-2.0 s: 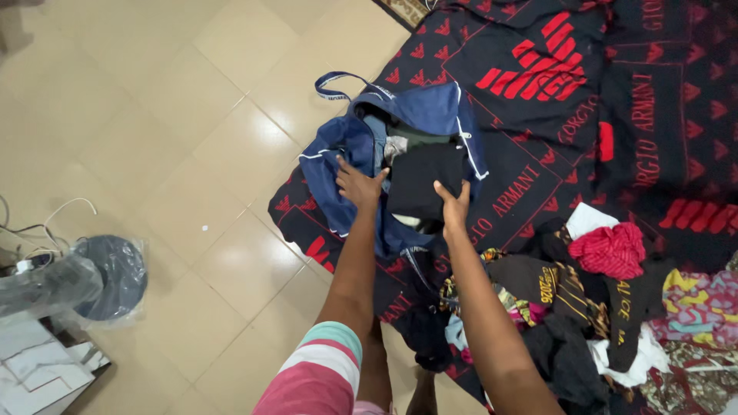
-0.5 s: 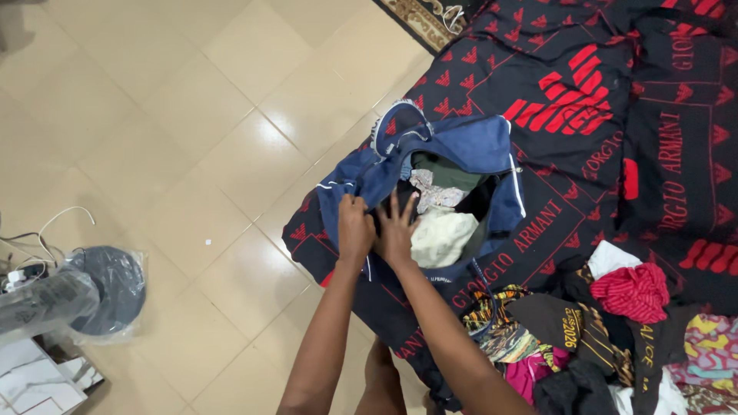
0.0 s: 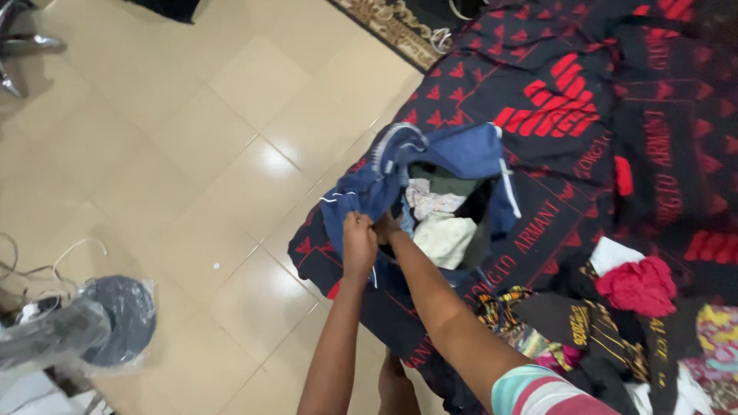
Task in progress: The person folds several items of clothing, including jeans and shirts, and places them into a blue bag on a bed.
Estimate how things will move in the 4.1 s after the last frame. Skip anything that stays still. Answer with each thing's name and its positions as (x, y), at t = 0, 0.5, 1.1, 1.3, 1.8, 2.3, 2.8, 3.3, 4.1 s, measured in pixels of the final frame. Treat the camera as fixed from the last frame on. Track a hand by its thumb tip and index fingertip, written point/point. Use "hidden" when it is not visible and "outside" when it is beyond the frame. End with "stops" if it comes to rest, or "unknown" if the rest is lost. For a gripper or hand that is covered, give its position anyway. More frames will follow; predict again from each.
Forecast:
blue duffel bag: (424, 202) (408, 214) (412, 231) stops
faded black jeans: (600, 384) (600, 384) (586, 385) (573, 392) (564, 366) (571, 369) (597, 368) outside outside
dark brown shirt with gold lettering: (605, 326) (605, 326) (605, 326) (605, 326) (621, 336) (628, 339) (647, 341) (645, 324) hidden
left hand: (369, 230)/(370, 223) (491, 281)/(486, 264) (591, 391)/(587, 382) (570, 390)/(567, 376) (601, 377)/(595, 367) (619, 383)/(611, 366) (639, 387)/(635, 373) outside/(669, 386) outside
right hand: (363, 237)/(364, 215) (542, 279)/(534, 278) (597, 404)/(654, 402) outside outside outside (654, 410)/(635, 403) outside outside

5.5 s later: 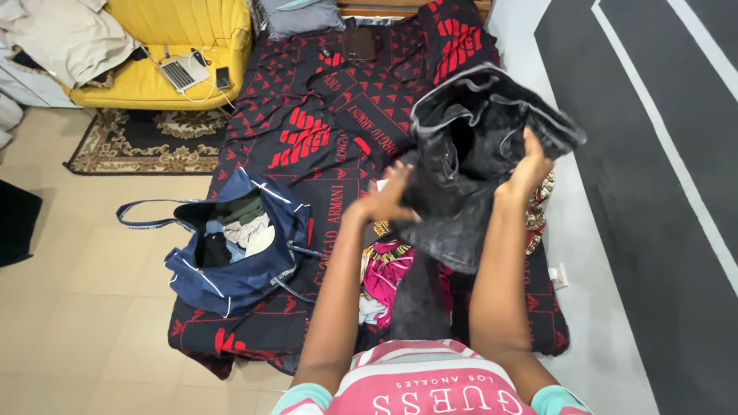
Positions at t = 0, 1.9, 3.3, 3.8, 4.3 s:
faded black jeans: (467, 173) (453, 129) (470, 108) (425, 104) (401, 102)
left hand: (419, 223)/(408, 163) outside unknown
right hand: (529, 126)/(526, 123) outside (488, 95)/(512, 102) (498, 99)/(474, 103) (455, 89)/(459, 63)

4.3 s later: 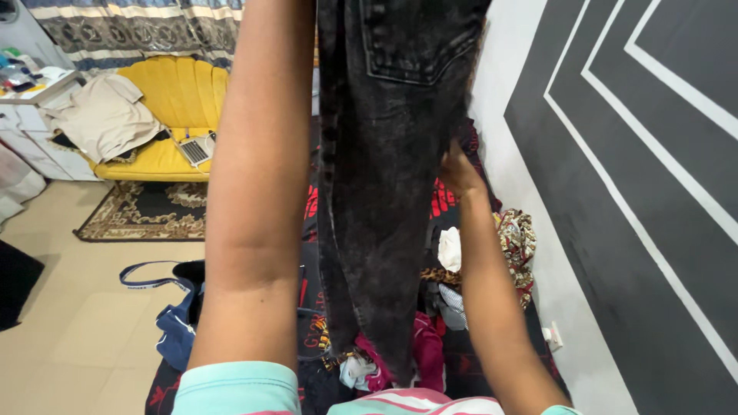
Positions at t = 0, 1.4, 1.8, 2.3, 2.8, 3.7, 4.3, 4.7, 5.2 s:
faded black jeans: (386, 173) (422, 282) (400, 276) (394, 292) (397, 285) (398, 317) (397, 315) (401, 316) (407, 212)
right hand: (433, 162)/(434, 141) (480, 195)/(478, 196) (455, 215)/(459, 206) (427, 214)/(431, 225) (460, 216)/(447, 216) (429, 256)/(428, 255) (417, 307)/(416, 292) (424, 300)/(433, 298) (473, 183)/(472, 165)

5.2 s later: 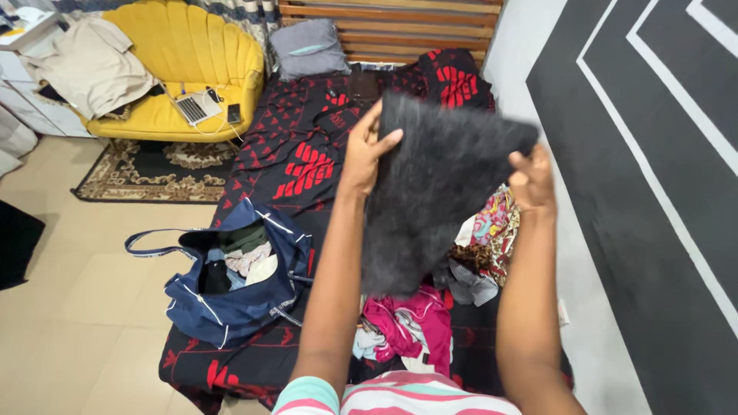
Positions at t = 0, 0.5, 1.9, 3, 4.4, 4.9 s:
faded black jeans: (432, 184) (436, 201) (438, 252) (418, 214) (412, 214) (428, 224)
left hand: (402, 140)/(391, 107) (377, 135)/(347, 106) (396, 166)/(384, 145) (403, 152)/(390, 129) (374, 165)/(342, 144) (393, 175)/(387, 167)
right hand: (507, 156)/(507, 136) (512, 151)/(519, 134) (528, 180)/(532, 173) (516, 163)/(506, 157) (458, 175)/(460, 168) (480, 161)/(483, 153)

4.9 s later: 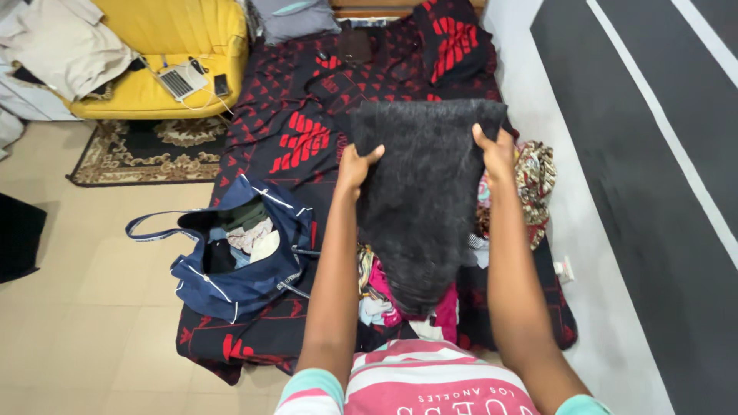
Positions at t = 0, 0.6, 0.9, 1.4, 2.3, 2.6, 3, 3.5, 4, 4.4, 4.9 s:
faded black jeans: (423, 196) (423, 186) (406, 244) (392, 255) (393, 256) (391, 245) (397, 259) (403, 304) (399, 261) (396, 252) (393, 249)
left hand: (384, 148)/(378, 140) (386, 235)/(385, 223) (388, 297)/(385, 289) (366, 279)/(357, 283) (366, 277)/(357, 282) (365, 278)/(345, 283) (373, 290)/(354, 299) (368, 335)/(359, 336) (365, 251)/(360, 250) (398, 253)/(387, 232) (394, 246)/(382, 230)
right hand: (475, 126)/(477, 118) (485, 237)/(481, 226) (445, 287)/(447, 283) (422, 265)/(434, 266) (418, 264)/(432, 270) (418, 275)/(431, 286) (430, 290)/(432, 299) (446, 334)/(453, 337) (434, 253)/(441, 254) (415, 246)/(425, 232) (408, 239)/(416, 227)

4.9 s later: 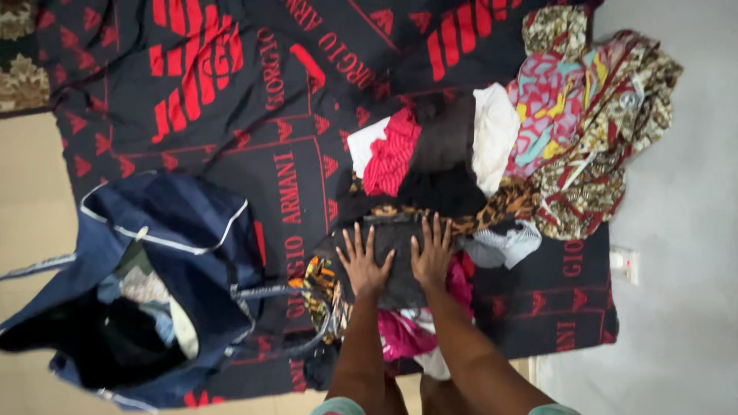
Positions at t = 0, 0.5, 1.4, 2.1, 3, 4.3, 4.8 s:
blue duffel bag: (144, 294) (144, 294) (144, 294) (144, 294) (144, 294) (161, 307) (169, 283)
faded black jeans: (392, 259) (389, 265) (399, 280) (356, 321) outside (120, 332) (135, 334)
left hand: (393, 252)/(371, 226) (392, 252)/(370, 228) (399, 388)/(382, 365) (347, 362)/(356, 333) outside (191, 374)/(183, 368) (122, 361)/(86, 343)
right hand: (413, 239)/(426, 217) (412, 240)/(425, 219) (437, 280)/(440, 272) (405, 335)/(406, 314) outside/(486, 365) (186, 370)/(188, 286) (148, 335)/(133, 294)

